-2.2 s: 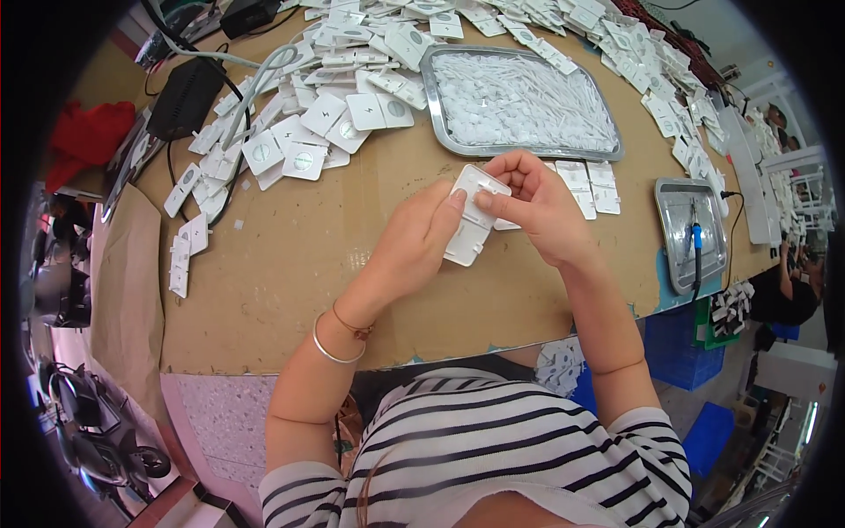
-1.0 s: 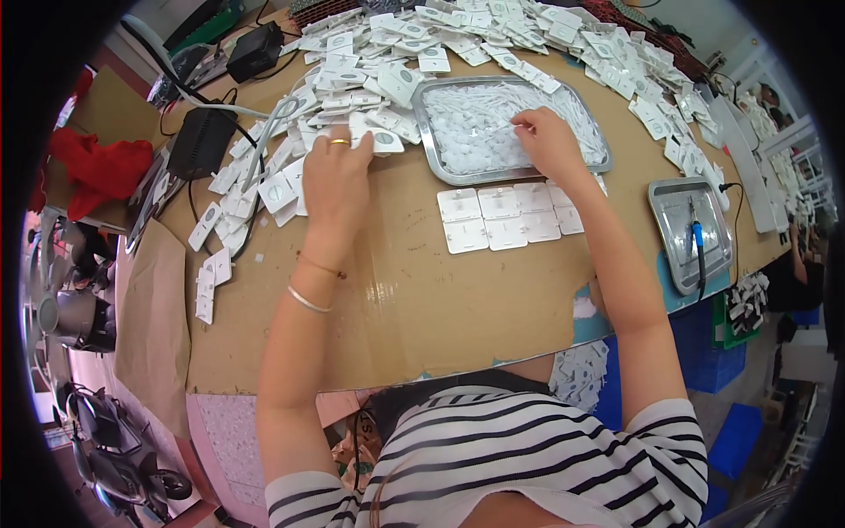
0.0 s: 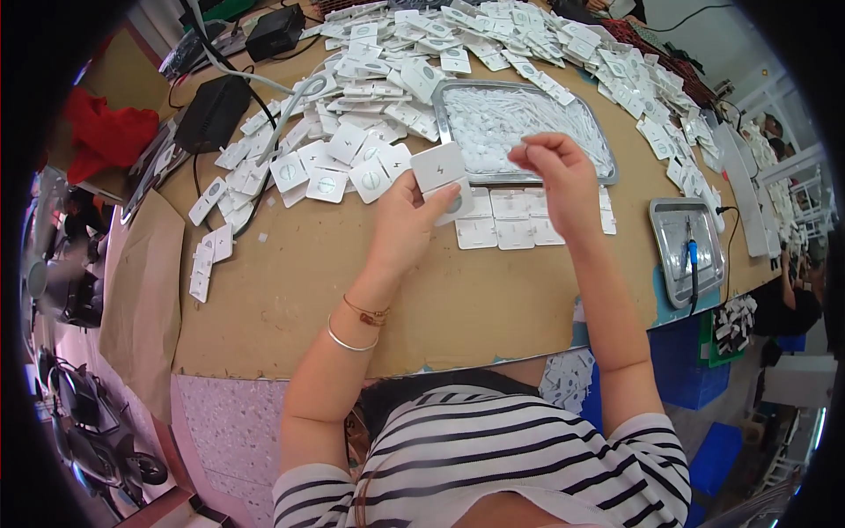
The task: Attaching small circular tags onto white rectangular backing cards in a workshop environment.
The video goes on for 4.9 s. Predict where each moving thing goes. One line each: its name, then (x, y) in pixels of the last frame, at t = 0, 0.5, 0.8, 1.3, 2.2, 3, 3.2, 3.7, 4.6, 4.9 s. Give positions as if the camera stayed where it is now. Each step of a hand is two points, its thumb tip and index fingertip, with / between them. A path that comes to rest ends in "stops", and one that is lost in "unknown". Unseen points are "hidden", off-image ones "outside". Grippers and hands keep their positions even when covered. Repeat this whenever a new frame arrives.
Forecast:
white backing card: (442, 182) (453, 193) (454, 192) (462, 190) (441, 176) (407, 180) (422, 184) (443, 202) (426, 221) (430, 221)
small translucent tag: hidden hidden hidden hidden hidden (516, 177) (523, 194) hidden hidden hidden
left hand: (455, 189)/(445, 172) (468, 202)/(468, 186) (467, 199)/(474, 187) (473, 209)/(476, 191) (446, 191)/(448, 187) (435, 182)/(455, 180) (432, 176)/(465, 177) (433, 170)/(490, 207) (430, 215)/(408, 241) (392, 173)/(367, 163)
right hand: (529, 150)/(522, 141) (498, 199)/(490, 189) (507, 200)/(498, 188) (500, 203)/(506, 179) (500, 162)/(495, 163) (522, 185)/(520, 179) (522, 199)/(525, 197) (478, 203)/(496, 181) (502, 192)/(498, 183) (537, 155)/(537, 148)

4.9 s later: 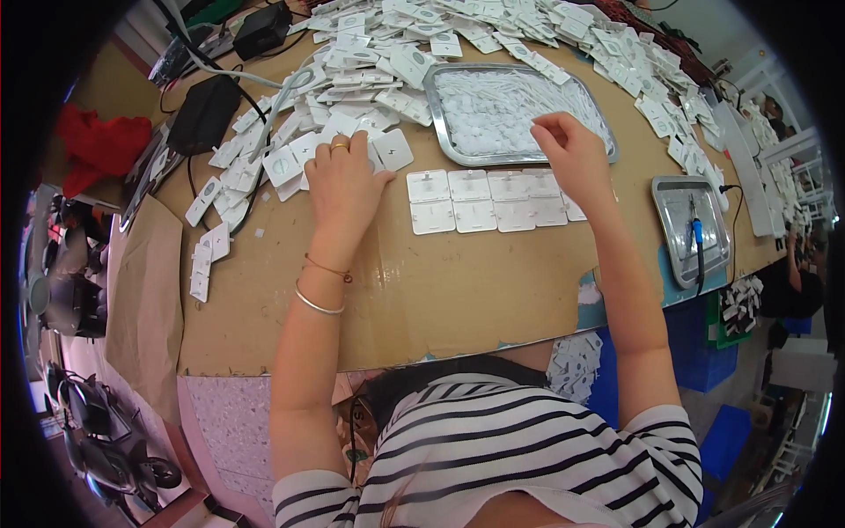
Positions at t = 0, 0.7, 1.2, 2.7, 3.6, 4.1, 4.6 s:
white backing card: (387, 152) (408, 159) (439, 171) (410, 166) (447, 186) (447, 183) (393, 202)
left hand: (390, 159)/(364, 150) (417, 160)/(411, 158) (444, 172)/(449, 169) (413, 161)/(420, 171) (449, 190)/(475, 195) (450, 189)/(451, 200) (392, 204)/(366, 219)
right hand: (536, 135)/(536, 129) (512, 121)/(511, 119) (480, 184)/(474, 176) (497, 117)/(498, 113) (463, 175)/(467, 173) (465, 168)/(483, 148) (487, 162)/(482, 148)

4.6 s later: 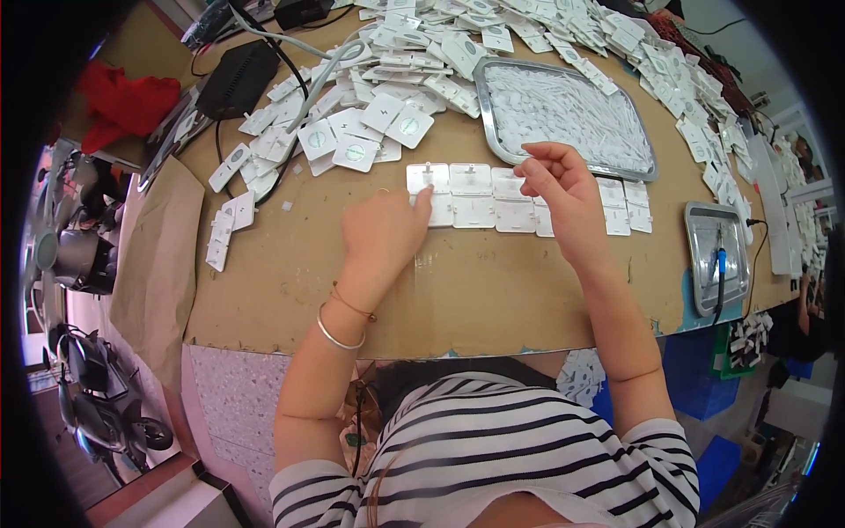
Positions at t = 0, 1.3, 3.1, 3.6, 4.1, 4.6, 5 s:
white backing card: (397, 120) (484, 169) (499, 172) (498, 176) (462, 148) (468, 161) (494, 180)
left hand: (426, 194)/(397, 206) (466, 152)/(458, 138) (484, 175)/(479, 170) (479, 176)/(482, 174) (442, 145)/(453, 153) (447, 140)/(492, 162) (450, 143)/(517, 186)
right hand: (533, 164)/(528, 149) (546, 141)/(542, 134) (524, 179)/(526, 181) (515, 189)/(517, 192) (561, 120)/(554, 108) (543, 135)/(538, 134) (512, 170)/(514, 163)

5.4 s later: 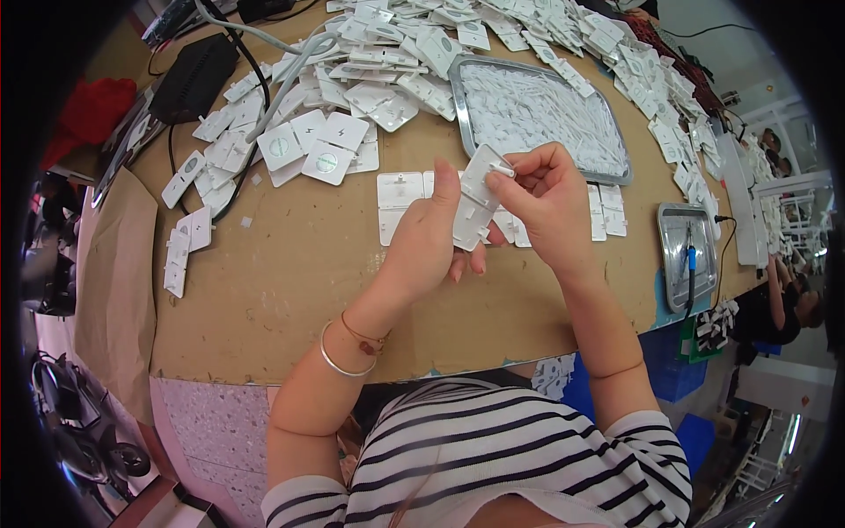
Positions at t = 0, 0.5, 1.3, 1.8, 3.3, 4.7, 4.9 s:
white backing card: (479, 197) (496, 198) (339, 227) (350, 220) stops
white backing card: (335, 147) (335, 147) (335, 147) (352, 131) (484, 184) (448, 180) (435, 164)
left hand: (441, 161)/(497, 220) (503, 206)/(486, 192) (333, 214)/(317, 214) (350, 157)/(336, 119) (470, 181)/(473, 177) (444, 179)/(443, 177) (430, 164)/(429, 166)
right hand: (493, 178)/(510, 165) (526, 194)/(521, 158) (471, 221)/(461, 182) (548, 118)/(550, 105) (499, 191)/(497, 194) (511, 143)/(510, 141) (512, 110)/(512, 103)

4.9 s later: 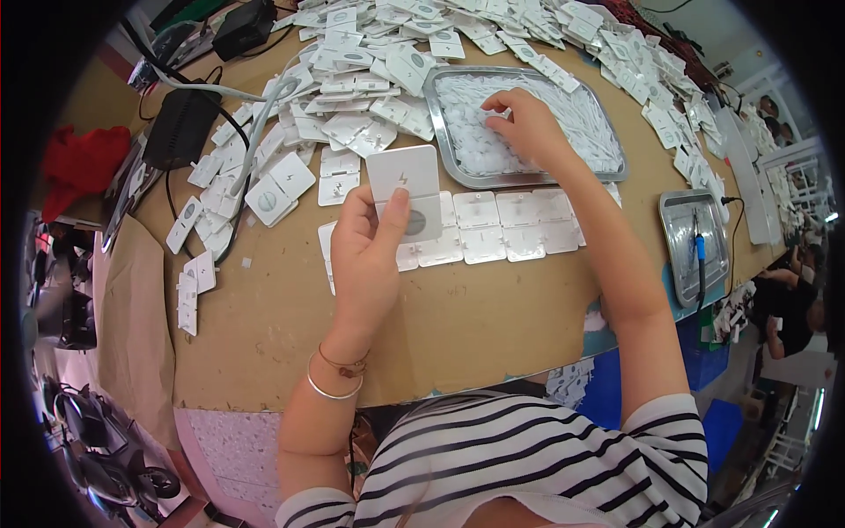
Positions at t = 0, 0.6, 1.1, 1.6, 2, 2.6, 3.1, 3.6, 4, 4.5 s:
white backing card: (405, 194) (407, 197) (402, 195) (395, 201) (412, 211) (446, 231) (451, 234) (455, 232) (456, 233) (441, 223)
left hand: (401, 195)/(404, 194) (400, 189)/(408, 191) (395, 183)/(407, 187) (401, 185)/(405, 191) (420, 204)/(432, 209) (427, 206)/(475, 226) (438, 214)/(481, 244) (449, 227)/(457, 232) (452, 229)/(456, 232) (424, 236)/(411, 225)
right hand: (492, 117)/(491, 110) (486, 112)/(489, 107) (493, 119)/(498, 113) (493, 112)/(498, 110) (514, 143)/(495, 134) (469, 217)/(483, 182) (465, 216)/(476, 180) (466, 215)/(478, 187) (467, 219)/(477, 194) (453, 237)/(463, 202)

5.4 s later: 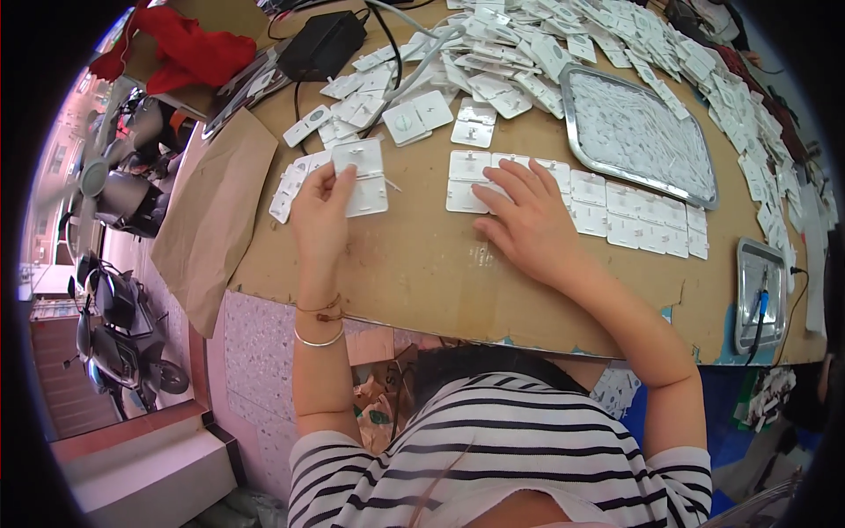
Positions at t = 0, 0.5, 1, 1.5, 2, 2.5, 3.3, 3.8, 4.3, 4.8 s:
white backing card: (359, 177) (310, 205) (352, 205) (385, 203) (377, 191) (408, 170) (420, 189) stops
white backing card: (417, 116) (417, 116) (417, 116) (417, 116) (417, 116) (417, 116) (418, 110) (554, 126) (588, 183) (593, 190)
left hand: (356, 170)/(351, 165) (299, 196)/(314, 180) (339, 198)/(375, 182) (379, 200)/(404, 192) (388, 195)/(386, 180) (424, 192)/(424, 176) (426, 131)/(410, 101) (557, 131)/(544, 123) (592, 194)/(588, 177) (585, 187)/(586, 188)
right hand: (483, 226)/(480, 193) (399, 188)/(406, 177) (416, 183)/(418, 175) (422, 204)/(430, 194) (427, 206)/(427, 199) (498, 193)/(494, 184) (603, 161)/(599, 153) (630, 120)/(632, 117) (609, 205)/(614, 193) (599, 204)/(605, 204)

